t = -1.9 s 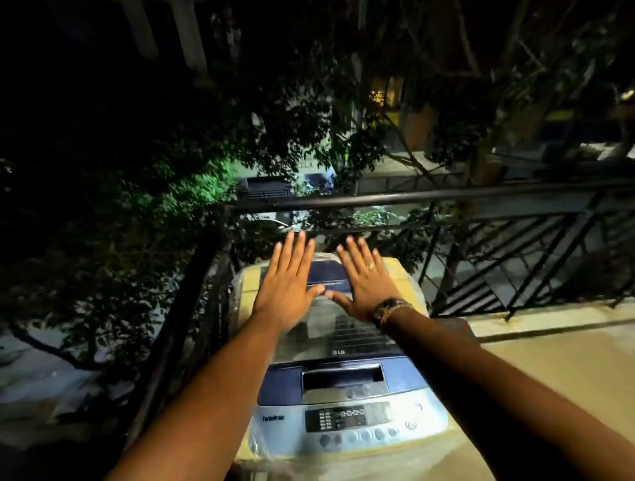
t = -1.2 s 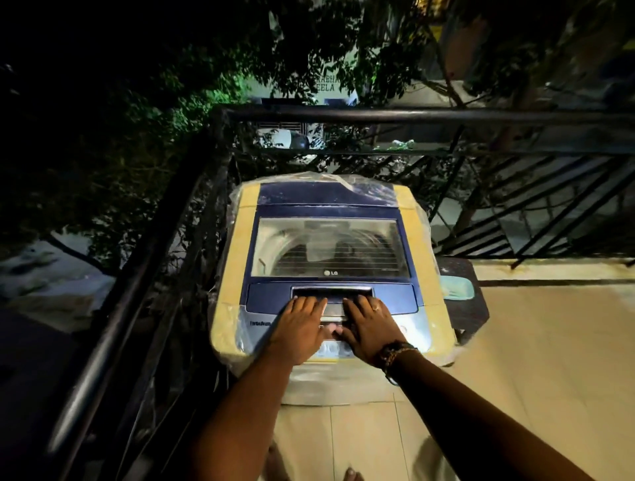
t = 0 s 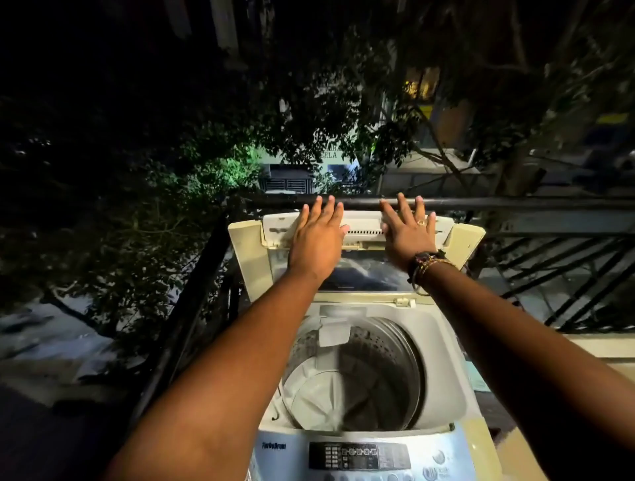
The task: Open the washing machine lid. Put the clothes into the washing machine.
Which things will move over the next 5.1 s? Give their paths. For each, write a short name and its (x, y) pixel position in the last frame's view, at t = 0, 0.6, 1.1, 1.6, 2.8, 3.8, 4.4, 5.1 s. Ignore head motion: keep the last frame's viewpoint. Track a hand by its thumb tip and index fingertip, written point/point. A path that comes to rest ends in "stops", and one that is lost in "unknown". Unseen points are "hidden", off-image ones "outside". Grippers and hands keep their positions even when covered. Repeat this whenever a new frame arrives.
washing machine lid with window: (355, 268) (354, 252) (355, 248) (355, 255) (349, 260) stops
left hand: (344, 225)/(338, 201) (344, 234)/(332, 194) (341, 237)/(333, 190) (343, 257)/(332, 198) (386, 372)/(375, 298) outside outside outside
right hand: (386, 228)/(384, 202) (367, 215)/(377, 183) (364, 216)/(376, 179) (368, 234)/(381, 186) (391, 384)/(410, 312) outside outside outside

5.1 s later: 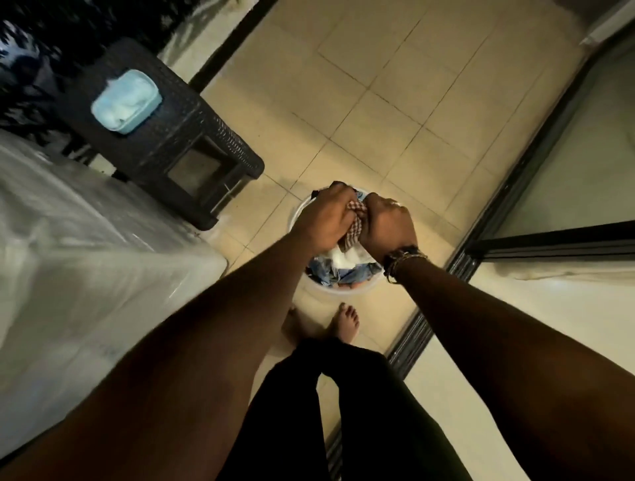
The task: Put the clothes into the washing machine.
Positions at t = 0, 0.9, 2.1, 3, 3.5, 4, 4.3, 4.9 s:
brown checked cloth: (354, 223) (404, 197) hidden outside hidden hidden hidden hidden
cream white garment: (347, 258) (347, 258) (347, 258) (347, 258) (347, 258) (347, 258) (347, 258) (337, 229)
left hand: (348, 211)/(349, 203) (406, 145)/(397, 159) unknown
right hand: (361, 209)/(367, 208) (412, 135)/(436, 156) outside outside outside (314, 265)/(357, 197) (355, 256)/(367, 203) (331, 243)/(329, 215)

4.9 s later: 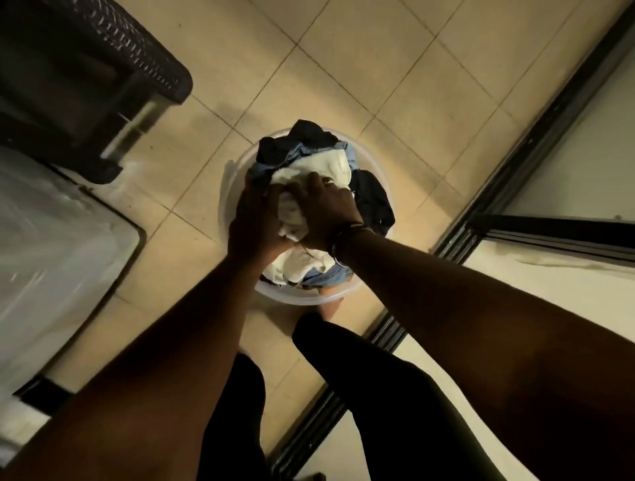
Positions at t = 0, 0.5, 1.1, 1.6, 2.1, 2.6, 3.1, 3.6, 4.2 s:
cream white garment: (303, 203) (292, 214) hidden hidden hidden outside outside stops
blue denim shirt: (327, 273) (327, 273) (327, 273) (327, 273) (327, 273) (327, 273) (327, 273) (327, 273) (250, 200)
left hand: (310, 239)/(283, 188) (287, 240)/(282, 190) unknown
right hand: (292, 232)/(290, 184) (290, 244)/(307, 203) unknown

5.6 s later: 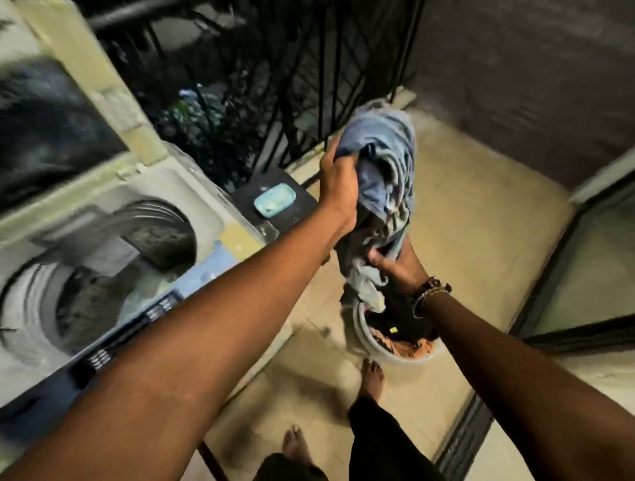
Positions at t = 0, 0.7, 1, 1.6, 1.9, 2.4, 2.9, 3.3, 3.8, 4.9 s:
blue denim shirt: (377, 193) (42, 114) (72, 191) (139, 292) (125, 280) hidden hidden hidden hidden (130, 301)
black garment: (397, 317) (397, 317) (397, 317) (397, 317) (397, 317) (397, 317) (397, 317) (395, 282) (396, 295) (346, 214)
left hand: (354, 162)/(363, 139) outside outside (33, 283)/(29, 289) (48, 256)/(43, 261) (96, 254)/(75, 242) (350, 232)/(346, 207) (385, 306)/(385, 272) (384, 306)/(381, 294) (346, 145)/(333, 128)

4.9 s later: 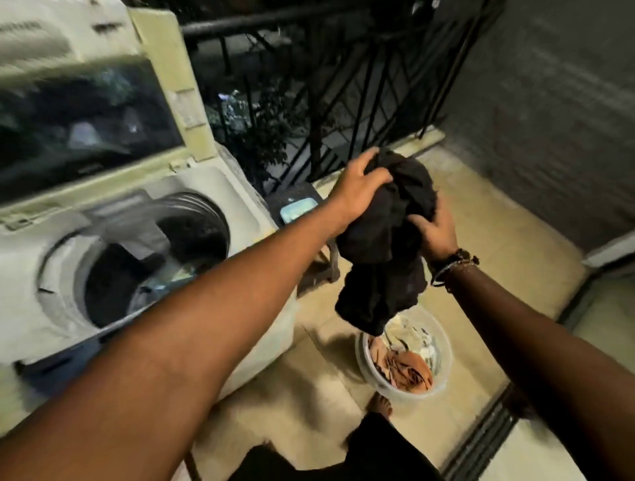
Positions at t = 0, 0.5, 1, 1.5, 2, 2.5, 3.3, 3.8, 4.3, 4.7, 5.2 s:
black garment: (385, 238) (176, 58) (76, 164) (138, 250) (144, 280) stops
beige cloth: (403, 335) (403, 335) (403, 335) (403, 335) (403, 335) (403, 335) (403, 335) (392, 327) (429, 315) (414, 287) (213, 211)
left hand: (396, 177)/(383, 159) outside (6, 159)/outside (91, 203)/(93, 193) (113, 235)/(109, 223) (300, 262)/(302, 241) (396, 362)/(393, 341) (400, 357)/(387, 333) (438, 342)/(421, 306) (406, 278)/(414, 268) (179, 174)/(184, 151)
right hand: (404, 218)/(412, 198) (248, 222)/(258, 215) (48, 94)/(40, 109) (124, 214)/(129, 183) (145, 236)/(152, 216) (339, 266)/(353, 241) (410, 353)/(415, 341) (394, 334)/(399, 330) (432, 304)/(438, 310) (432, 288)/(422, 286) (216, 190)/(199, 189)

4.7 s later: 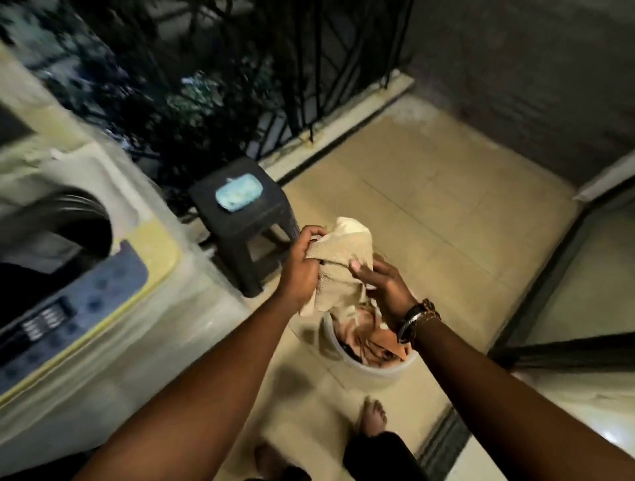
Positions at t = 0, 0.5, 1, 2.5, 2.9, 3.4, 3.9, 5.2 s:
beige cloth: (339, 266) outside outside (67, 300) (67, 300) hidden hidden hidden
grey-white crumpled cloth: (388, 306) (388, 306) (388, 306) (388, 306) (388, 306) (388, 306) (388, 306) (396, 292)
left hand: (324, 257)/(330, 244) outside outside outside (128, 247)/(129, 228) (349, 321)/(344, 303) (369, 350)/(364, 328) (406, 312)/(393, 290)
right hand: (349, 265)/(343, 264) outside outside outside/(18, 216) (238, 273)/(269, 234) (411, 354)/(429, 317) (410, 340)/(424, 325) (402, 279)/(400, 290)

